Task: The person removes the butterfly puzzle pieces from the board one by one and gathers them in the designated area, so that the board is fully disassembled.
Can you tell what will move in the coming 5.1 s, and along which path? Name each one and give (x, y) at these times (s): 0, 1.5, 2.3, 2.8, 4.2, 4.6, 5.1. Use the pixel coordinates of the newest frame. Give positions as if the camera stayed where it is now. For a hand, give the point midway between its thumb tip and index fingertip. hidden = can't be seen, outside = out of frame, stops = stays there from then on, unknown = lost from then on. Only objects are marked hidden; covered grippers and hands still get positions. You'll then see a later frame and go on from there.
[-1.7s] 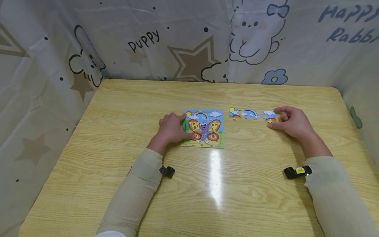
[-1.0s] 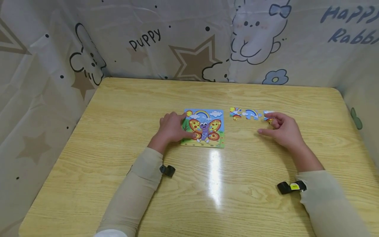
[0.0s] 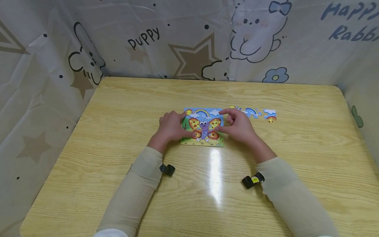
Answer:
right hand: (216, 121) (204, 123) (195, 125) (194, 126) (194, 126) (195, 125) (201, 124)

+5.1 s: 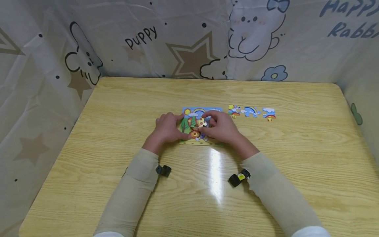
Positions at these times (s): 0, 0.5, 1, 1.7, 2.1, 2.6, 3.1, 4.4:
puzzle piece with yellow wing and green tree: (198, 122) (211, 124) (222, 125) (233, 125) stops
right hand: (199, 124) (211, 126) (223, 125) (234, 125) (236, 126) (235, 125) (220, 124) (201, 125)

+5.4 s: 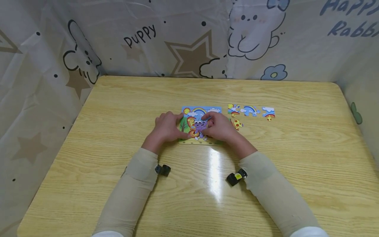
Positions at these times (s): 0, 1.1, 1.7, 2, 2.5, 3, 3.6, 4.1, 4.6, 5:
puzzle piece with purple butterfly face: (201, 124) (202, 125) (210, 125) (218, 125) (229, 126) (242, 126) (250, 126) stops
right hand: (201, 125) (202, 126) (211, 126) (220, 126) (231, 127) (244, 125) (252, 127) (252, 127) (253, 127) (248, 125)

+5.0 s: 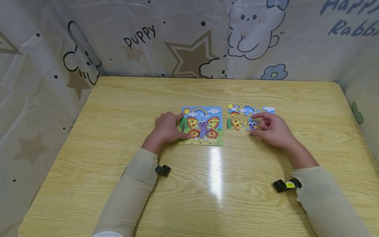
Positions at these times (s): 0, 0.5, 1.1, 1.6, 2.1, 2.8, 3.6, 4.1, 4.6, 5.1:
puzzle piece with red-edged yellow wing: (213, 123) (213, 123) (213, 123) (213, 123) (213, 123) (213, 123) (209, 124) (205, 124) (205, 125) (210, 128)
right hand: (248, 125) (230, 126) (215, 127) (213, 126) (214, 126) (214, 126) (212, 127) (203, 128) (203, 128) (210, 130)

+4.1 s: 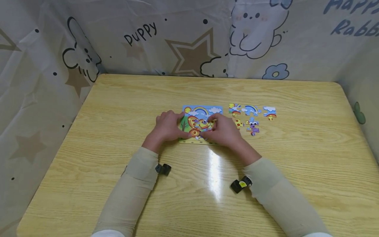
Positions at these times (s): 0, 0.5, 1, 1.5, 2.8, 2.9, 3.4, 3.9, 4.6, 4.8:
puzzle piece with red-edged yellow wing: (206, 124) (206, 124) (211, 127) (225, 129) (261, 130) (264, 130) (269, 129) stops
right hand: (203, 127) (204, 127) (211, 129) (226, 131) (262, 131) (264, 131) (270, 128) (271, 129) (259, 129) (252, 130)

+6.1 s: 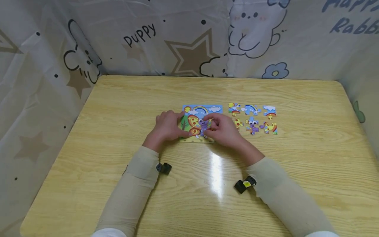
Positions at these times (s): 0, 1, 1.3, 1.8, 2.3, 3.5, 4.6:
right hand: (202, 126) (198, 127) (198, 127) (193, 128) stops

